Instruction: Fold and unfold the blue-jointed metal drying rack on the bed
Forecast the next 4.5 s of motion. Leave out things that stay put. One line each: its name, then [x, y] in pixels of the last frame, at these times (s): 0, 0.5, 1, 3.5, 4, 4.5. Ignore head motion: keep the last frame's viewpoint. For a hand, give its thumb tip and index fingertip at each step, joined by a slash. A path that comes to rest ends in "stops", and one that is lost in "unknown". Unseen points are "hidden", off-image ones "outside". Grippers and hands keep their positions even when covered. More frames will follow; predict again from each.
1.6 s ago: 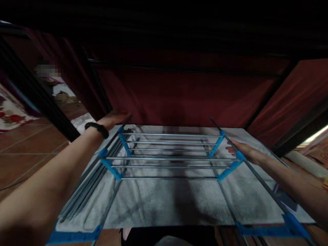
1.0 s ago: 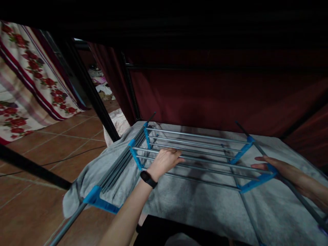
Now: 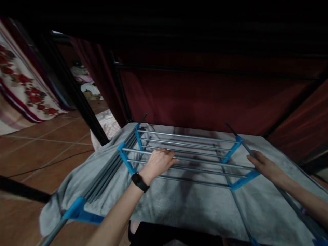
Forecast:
left hand: [178, 159]/[172, 158] [175, 153]/[170, 155] [125, 131]/[120, 137] [132, 132]/[134, 138] [128, 129]/[131, 133] [135, 122]/[139, 125]
right hand: [246, 154]/[244, 151] [225, 169]/[219, 164] [223, 170]/[218, 164] [249, 153]/[241, 154] [252, 149]/[242, 153] [243, 137]/[236, 139]

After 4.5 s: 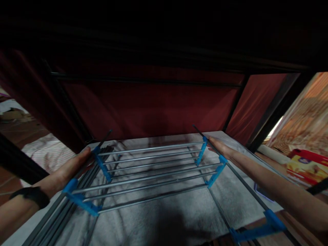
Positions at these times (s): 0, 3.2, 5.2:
right hand: [209, 138]/[205, 141] [162, 239]/[154, 241] [197, 188]/[196, 190]

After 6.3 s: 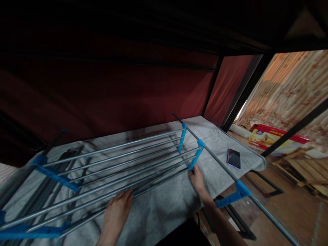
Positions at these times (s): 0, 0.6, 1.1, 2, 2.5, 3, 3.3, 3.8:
gray metal rod: [136, 192] [142, 182] [145, 190] [144, 189] [143, 190] [142, 191] stops
left hand: [128, 196]/[132, 191] [134, 188]/[139, 182] [75, 238]/[70, 235] [67, 234]/[59, 245] unknown
right hand: [190, 171]/[189, 162] [190, 172]/[190, 165] [191, 173]/[192, 168] stops

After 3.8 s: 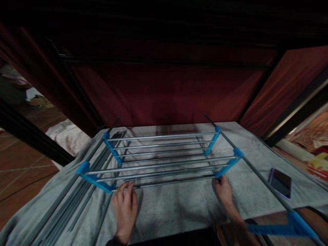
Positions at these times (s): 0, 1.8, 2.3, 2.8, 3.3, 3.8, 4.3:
right hand: [216, 180]/[215, 174] [221, 177]/[222, 168] [220, 177]/[221, 168] [220, 177]/[221, 168] [221, 177]/[221, 169] [220, 179]/[223, 172] unknown

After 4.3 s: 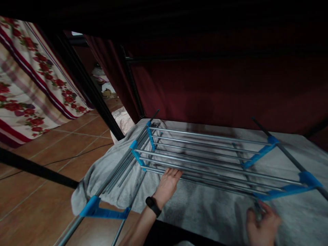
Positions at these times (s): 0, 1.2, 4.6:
blue-jointed metal drying rack: [197, 164] [193, 159] [193, 165]
left hand: [174, 179]/[184, 175] [133, 154]/[144, 161] [135, 154]/[142, 158]

